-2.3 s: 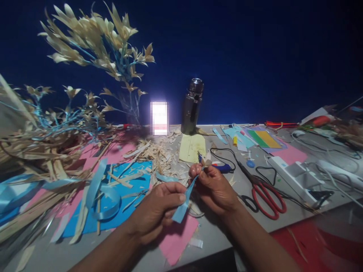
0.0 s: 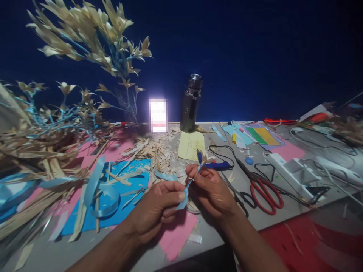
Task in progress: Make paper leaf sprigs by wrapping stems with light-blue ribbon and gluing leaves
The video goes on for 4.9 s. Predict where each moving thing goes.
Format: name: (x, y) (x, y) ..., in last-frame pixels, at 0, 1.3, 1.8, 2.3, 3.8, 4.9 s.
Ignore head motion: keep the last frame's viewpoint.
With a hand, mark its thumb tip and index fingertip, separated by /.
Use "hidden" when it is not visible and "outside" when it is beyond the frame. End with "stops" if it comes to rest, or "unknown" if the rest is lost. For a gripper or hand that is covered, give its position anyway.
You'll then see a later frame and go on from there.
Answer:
leaf sprig stem wrapped in light-blue ribbon: (193, 177) (195, 175) (187, 169) (200, 171) (173, 136) (179, 138)
blue hot glue gun: (216, 165) (216, 165) (216, 165) (216, 165) (219, 156) (196, 169)
left hand: (189, 195)/(185, 196) (189, 195)/(182, 198) (186, 185)/(178, 189) (196, 194)/(188, 191) (175, 150)/(170, 151) (180, 147)/(175, 150)
right hand: (196, 177)/(192, 176) (196, 174)/(193, 173) (190, 174)/(188, 175) (201, 167)/(201, 174) (224, 160)/(215, 156) (204, 171)/(199, 179)

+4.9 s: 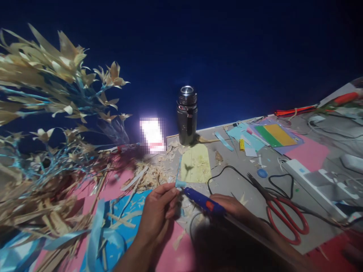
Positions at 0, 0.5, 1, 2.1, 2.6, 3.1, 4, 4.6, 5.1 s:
leaf sprig stem wrapped in light-blue ribbon: (179, 172) (187, 164) (188, 166) (187, 166) (184, 160) (196, 174) (205, 184) (211, 192) (210, 191)
blue hot glue gun: (204, 202) (213, 180) (199, 180) (199, 176) (210, 172) (212, 204) (217, 223) stops
left hand: (181, 189)/(177, 187) (184, 177)/(181, 178) (180, 179)/(182, 178) (178, 178)/(182, 178) (181, 173)/(179, 173) (197, 198)/(192, 191) (203, 208)/(196, 202) (203, 220)/(201, 209) (206, 221)/(200, 218)
right hand: (213, 215)/(208, 218) (223, 193)/(225, 197) (205, 186)/(205, 194) (205, 179)/(205, 191) (215, 177)/(215, 188) (211, 196)/(206, 194) (202, 190)/(208, 189) (214, 182)/(218, 181) (215, 190)/(205, 179)

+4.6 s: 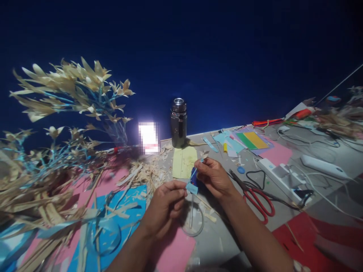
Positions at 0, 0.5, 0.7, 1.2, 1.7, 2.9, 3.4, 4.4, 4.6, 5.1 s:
leaf sprig stem wrapped in light-blue ribbon: (194, 174) (193, 172) (191, 173) (192, 174) (195, 176) (196, 181) (198, 183) (202, 187) stops
left hand: (187, 192)/(186, 188) (189, 192)/(185, 195) (188, 191)/(182, 195) (188, 195)/(185, 196) (191, 197)/(186, 198) (199, 215)/(196, 211) (201, 214)/(194, 213) (197, 220)/(188, 217) stops
right hand: (195, 164)/(200, 168) (196, 169)/(190, 166) (189, 179)/(190, 180) (189, 177)/(193, 182) (193, 178)/(191, 178) (199, 182)/(195, 180) (196, 183)/(195, 183) (205, 188)/(200, 189) (203, 190)/(193, 183) (199, 188)/(197, 186)

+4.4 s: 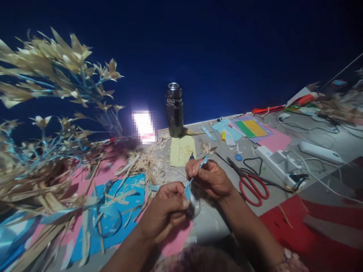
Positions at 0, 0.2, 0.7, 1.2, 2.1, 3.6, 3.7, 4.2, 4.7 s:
leaf sprig stem wrapped in light-blue ribbon: (196, 173) (197, 172) (195, 172) (195, 173) (188, 169) (179, 174) (179, 175) (181, 175) (184, 177)
left hand: (191, 204)/(183, 202) (192, 202)/(181, 201) (192, 203)/(183, 202) (192, 201)/(187, 204) (171, 194)/(175, 188) (180, 193)/(175, 197) (180, 194)/(175, 200) (184, 197)/(179, 199) (176, 192)/(178, 203)
right hand: (199, 173)/(194, 175) (197, 176)/(188, 170) (193, 174)/(192, 173) (193, 174)/(191, 176) (185, 173)/(187, 177) (179, 190)/(177, 188) (178, 191)/(178, 188) (178, 190)/(181, 192) unknown

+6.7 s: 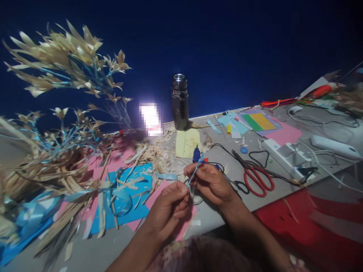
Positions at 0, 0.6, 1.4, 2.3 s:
leaf sprig stem wrapped in light-blue ribbon: (195, 171) (192, 168) (195, 167) (185, 171)
left hand: (190, 190)/(184, 196) (188, 190)/(187, 195) (173, 189)/(172, 198) (182, 197)/(181, 206)
right hand: (195, 173)/(189, 174) (189, 177)/(187, 179) (194, 172)/(191, 174) (181, 181)/(180, 184)

